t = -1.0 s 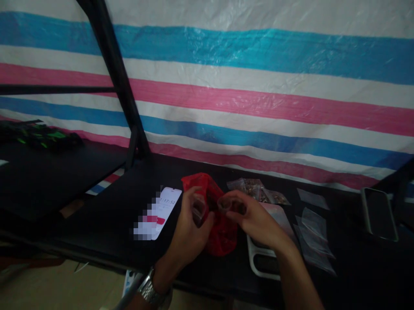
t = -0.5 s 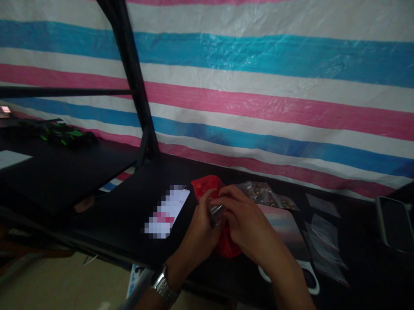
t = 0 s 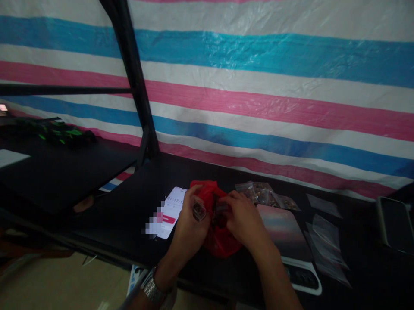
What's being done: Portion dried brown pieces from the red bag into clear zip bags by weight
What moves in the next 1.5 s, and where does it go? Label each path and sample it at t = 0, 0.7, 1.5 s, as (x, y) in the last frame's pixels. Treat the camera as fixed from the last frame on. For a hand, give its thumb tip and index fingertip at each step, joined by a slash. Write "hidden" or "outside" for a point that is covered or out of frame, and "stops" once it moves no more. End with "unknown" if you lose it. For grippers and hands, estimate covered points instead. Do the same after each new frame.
clear zip bag with dried brown pieces: (199, 211) (200, 208) (209, 211)
small clear scoop cup: (222, 208) (230, 217) (222, 204)
left hand: (209, 212)/(202, 188) (213, 215)/(205, 191) (218, 207)/(210, 188)
right hand: (231, 212)/(218, 203) (241, 221)/(223, 212) (227, 210)/(214, 198)

